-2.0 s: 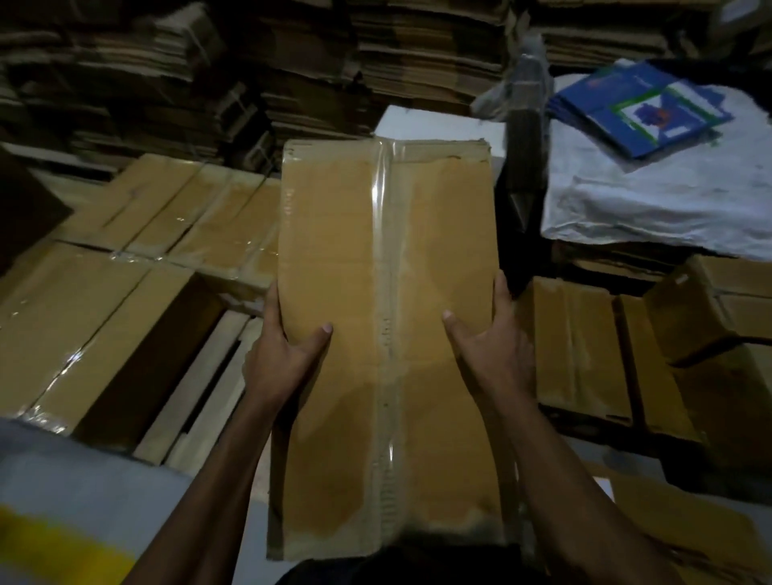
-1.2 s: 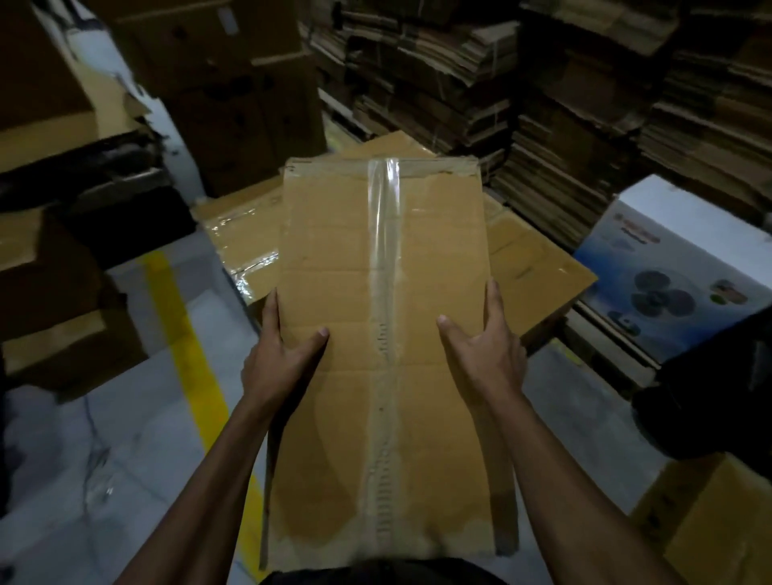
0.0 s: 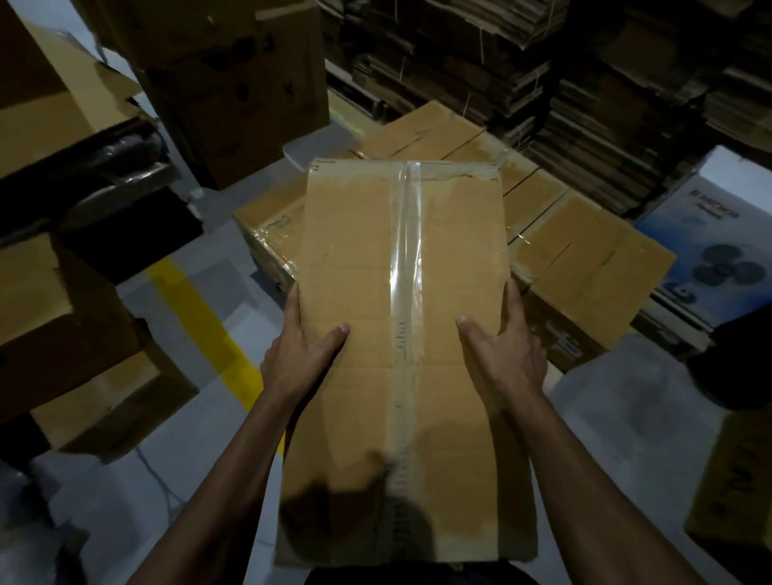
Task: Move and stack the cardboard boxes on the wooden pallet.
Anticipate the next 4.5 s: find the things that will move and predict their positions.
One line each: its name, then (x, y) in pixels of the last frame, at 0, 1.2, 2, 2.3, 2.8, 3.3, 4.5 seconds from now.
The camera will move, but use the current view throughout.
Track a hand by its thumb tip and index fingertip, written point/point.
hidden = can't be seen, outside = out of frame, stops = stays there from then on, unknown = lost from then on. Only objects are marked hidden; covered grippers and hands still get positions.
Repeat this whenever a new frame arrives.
brown taped cardboard box marked boAt: (403, 356) (430, 270) (423, 316) (429, 321) (436, 322) (436, 323) (440, 314)
left hand: (348, 321)/(297, 278) (406, 196)/(384, 175) (422, 255)/(403, 247) (424, 269)/(408, 256) (424, 282)/(417, 267) (423, 288)/(411, 267) (352, 332)/(374, 306)
right hand: (464, 316)/(519, 277) (489, 227)/(521, 246) (471, 295)/(495, 318) (470, 308)/(493, 329) (468, 312)/(491, 331) (464, 321)/(488, 336) (411, 364)/(439, 364)

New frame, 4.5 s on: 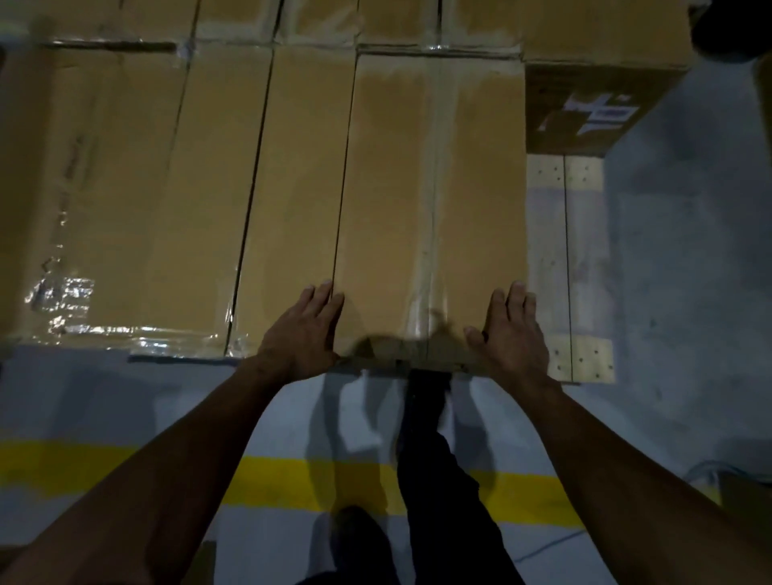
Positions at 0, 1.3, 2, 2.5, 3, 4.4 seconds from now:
left hand: (344, 356)/(337, 286) (330, 359)/(335, 309) (350, 317)/(343, 302) (351, 366)/(334, 297) outside/(495, 485) outside
right hand: (468, 324)/(502, 287) (448, 353)/(491, 309) (485, 349)/(493, 341) (548, 495)/(585, 438) outside outside

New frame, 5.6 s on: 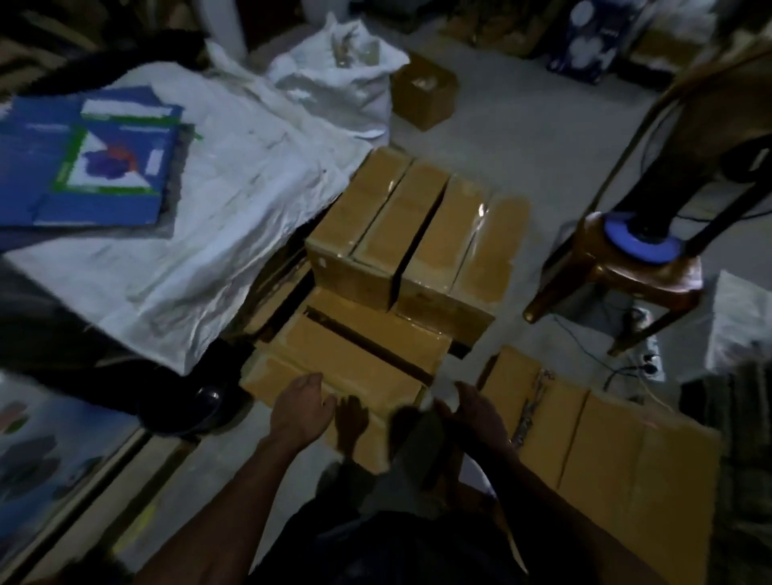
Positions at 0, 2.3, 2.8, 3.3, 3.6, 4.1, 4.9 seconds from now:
brown taped cardboard box with dark center seam: (464, 256) (472, 268) (468, 283) (457, 366) (499, 494) outside outside
left hand: (331, 392)/(315, 371) (461, 235)/(436, 233) (458, 237)/(427, 213) (429, 309)/(429, 256) (484, 426)/(504, 355) outside unknown
right hand: (435, 399)/(453, 382) (504, 248)/(528, 261) (502, 271)/(553, 267) (492, 394)/(581, 416) (541, 578)/outside outside unknown

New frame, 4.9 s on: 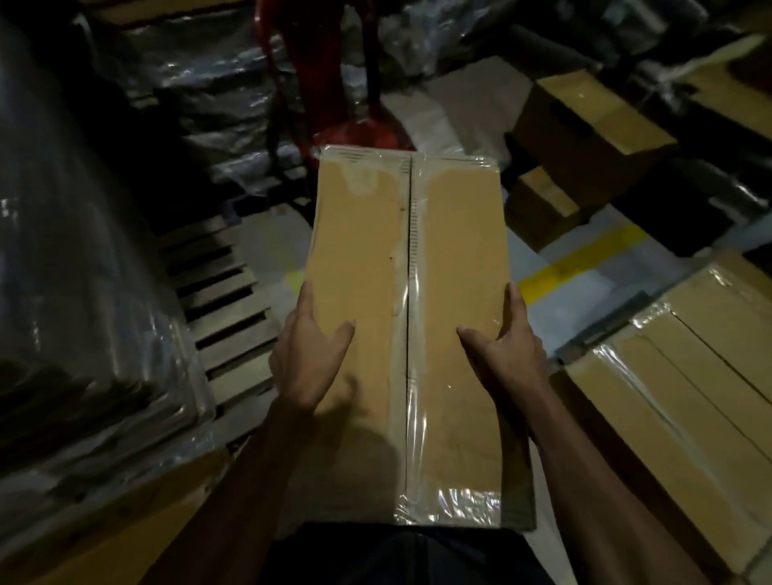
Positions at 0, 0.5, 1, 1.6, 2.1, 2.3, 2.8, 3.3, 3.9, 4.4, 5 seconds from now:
brown taped cardboard box with dark center seam: (408, 332) (502, 223) (616, 192) (690, 242) (648, 329) (622, 361) (609, 407) (620, 449) (617, 481) (611, 483) (601, 482)
left hand: (352, 316)/(300, 276) (448, 216)/(422, 174) (569, 177)/(557, 141) (705, 200)/(730, 176) (707, 298)/(757, 285) (683, 338)/(719, 332) (657, 396)/(675, 395) (637, 437)/(664, 438) (620, 458)/(646, 465) (611, 459)/(645, 463) (610, 457)/(644, 464)
right hand: (462, 322)/(515, 280) (536, 256)/(597, 239) (641, 235)/(715, 240) (714, 271)/outside (653, 356)/(683, 429) (616, 399)/(633, 478) (588, 454)/(583, 529) (608, 476)/(583, 537) (592, 493)/(578, 548) (589, 497)/(573, 546) (581, 492)/(563, 548)

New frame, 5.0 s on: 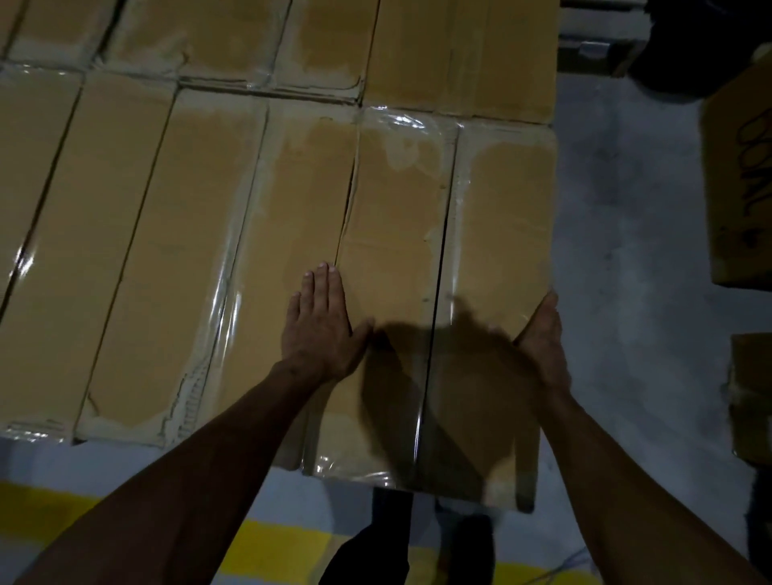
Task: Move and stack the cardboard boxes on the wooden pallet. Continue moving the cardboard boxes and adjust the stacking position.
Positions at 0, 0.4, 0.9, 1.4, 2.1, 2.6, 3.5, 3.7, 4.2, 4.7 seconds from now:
brown taped cardboard box with dark center seam: (437, 308) (439, 315) (431, 345) (428, 344) (441, 379) (441, 379) (441, 379) (441, 379) hidden hidden
left hand: (370, 312)/(327, 266) (336, 414)/(313, 354) (307, 465)/(301, 410) (296, 475)/(298, 413) outside/(300, 581) outside unknown
right hand: (478, 319)/(549, 285) (481, 427)/(521, 380) (485, 509)/(511, 444) (501, 505)/(511, 444) outside unknown

